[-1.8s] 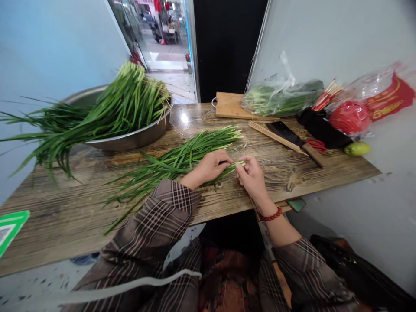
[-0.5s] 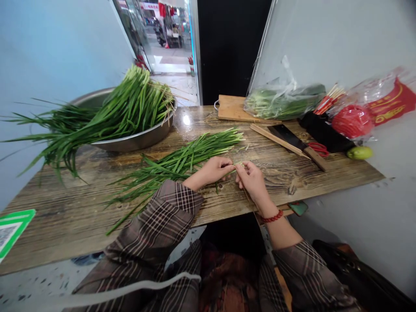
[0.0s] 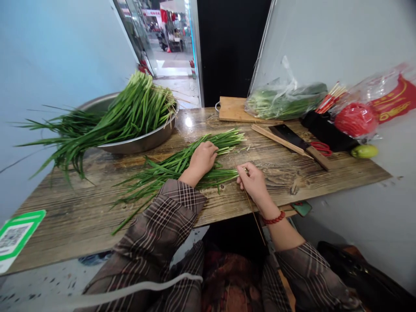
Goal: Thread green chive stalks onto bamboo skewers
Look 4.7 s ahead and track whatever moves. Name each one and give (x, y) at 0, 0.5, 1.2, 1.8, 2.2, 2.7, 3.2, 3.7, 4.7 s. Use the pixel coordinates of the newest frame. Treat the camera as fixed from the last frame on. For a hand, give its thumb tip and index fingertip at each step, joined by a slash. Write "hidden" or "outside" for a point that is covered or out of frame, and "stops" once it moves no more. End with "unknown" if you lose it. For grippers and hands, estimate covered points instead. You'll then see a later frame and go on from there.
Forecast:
left hand: (215, 153)/(219, 151) (215, 155)/(217, 158) (222, 158)/(225, 158) (230, 161)/(233, 162) (230, 161)/(232, 162) (229, 161)/(232, 161) (229, 160)/(231, 160) (229, 161)/(232, 162) (218, 158)/(219, 158)
right hand: (237, 167)/(236, 171) (237, 167)/(236, 170) (237, 168)/(236, 168) (238, 169)/(233, 164) (238, 169)/(233, 163) (239, 169)/(233, 162) (239, 169)/(234, 162) (239, 169)/(235, 162) (239, 168)/(238, 165)

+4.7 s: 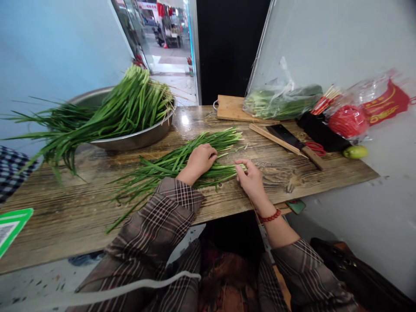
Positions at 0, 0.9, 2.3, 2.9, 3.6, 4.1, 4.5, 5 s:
left hand: (216, 156)/(217, 157) (229, 160)/(230, 161) (230, 162)/(231, 164) (213, 154)/(216, 152) (214, 156)/(218, 153) (220, 159)/(222, 161) (220, 159)/(222, 159) (227, 158)/(231, 157)
right hand: (237, 167)/(235, 163) (236, 167)/(234, 165) (237, 167)/(239, 154) (236, 167)/(236, 164) stops

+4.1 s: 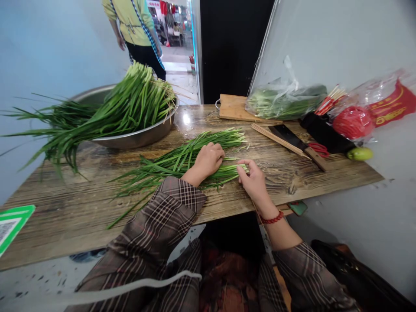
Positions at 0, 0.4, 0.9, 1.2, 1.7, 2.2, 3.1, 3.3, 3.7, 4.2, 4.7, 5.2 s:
left hand: (222, 158)/(224, 160) (222, 158)/(224, 159) (229, 158)/(233, 157) (228, 158)/(232, 158) (231, 160)/(234, 160) (230, 159)/(233, 160) (230, 160)/(234, 161) (230, 161)/(233, 163) (231, 163)/(237, 165) (227, 164)/(230, 163) (225, 157)/(231, 155) (234, 161)/(234, 162)
right hand: (238, 167)/(238, 164) (238, 167)/(238, 163) (239, 167)/(237, 164) (239, 167)/(237, 164) (239, 167)/(237, 163) (239, 168)/(236, 164) (240, 168)/(241, 154) (240, 168)/(240, 155) (240, 167)/(242, 162) (239, 169)/(240, 164) (240, 167)/(237, 162) (241, 167)/(238, 162)

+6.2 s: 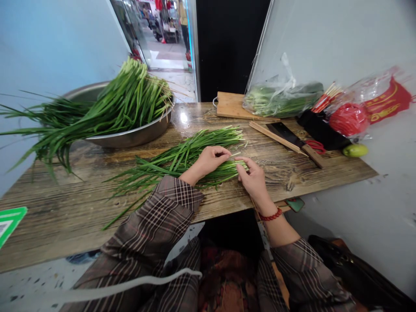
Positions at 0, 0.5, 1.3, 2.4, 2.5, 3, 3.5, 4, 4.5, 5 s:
bunch of green chives: (219, 172) (219, 173) (221, 173) (221, 170) (221, 171) (217, 175) (210, 171) (211, 171) (224, 173) (223, 175)
single chive stalk: hidden hidden hidden hidden hidden hidden (193, 133) (217, 111) (232, 153) (224, 149)
left hand: (230, 157)/(232, 158) (231, 157)/(232, 159) (233, 160)/(234, 163) (235, 157)/(222, 165) (235, 157)/(223, 166) (231, 159)/(233, 163) (201, 134)/(194, 135) (215, 119)/(216, 118) (236, 156)/(235, 155) (225, 153)/(225, 152)
right hand: (238, 166)/(235, 161) (237, 166)/(235, 160) (237, 165)/(240, 160) (238, 171)/(234, 175) (237, 170)/(234, 175) (233, 162)/(232, 161) (234, 163)/(231, 163) (235, 162)/(232, 162) (243, 165)/(240, 165) (244, 167)/(241, 167)

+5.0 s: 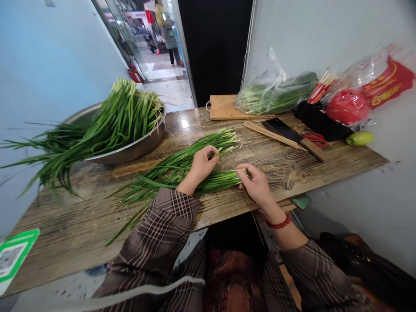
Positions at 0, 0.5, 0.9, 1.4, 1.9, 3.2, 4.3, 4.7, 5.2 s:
single chive stalk: (218, 154) (227, 162) (228, 161) (225, 160) (224, 161) (229, 169) (225, 164) stops
left hand: (219, 158)/(219, 158) (232, 161)/(231, 165) (233, 167)/(229, 163) (231, 164)/(228, 161) (231, 164)/(229, 163) (235, 171)/(235, 173) (227, 164)/(230, 165) stops
right hand: (238, 171)/(236, 171) (238, 169)/(235, 165) (239, 170)/(234, 165) (238, 171)/(233, 166) (238, 172)/(233, 167) (239, 172)/(235, 163) (238, 173)/(233, 165) (239, 173)/(233, 164) (239, 173)/(239, 161)

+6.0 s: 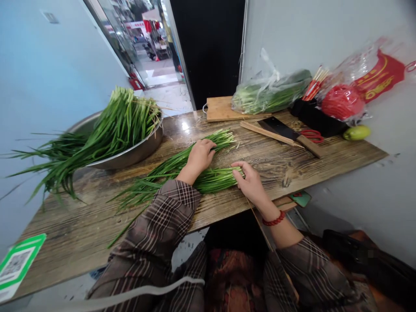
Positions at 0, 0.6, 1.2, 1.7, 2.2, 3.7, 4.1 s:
left hand: (213, 152)/(217, 148) (209, 158)/(213, 158) (211, 157)/(214, 158) (221, 158)/(223, 159) (222, 163)/(224, 164) (223, 162)/(228, 160) (225, 161)/(228, 160)
right hand: (235, 171)/(232, 167) (234, 171)/(231, 167) (235, 172)/(232, 168) (235, 173)/(232, 168) (235, 173)/(232, 168) (236, 172)/(234, 156) (235, 172)/(233, 157)

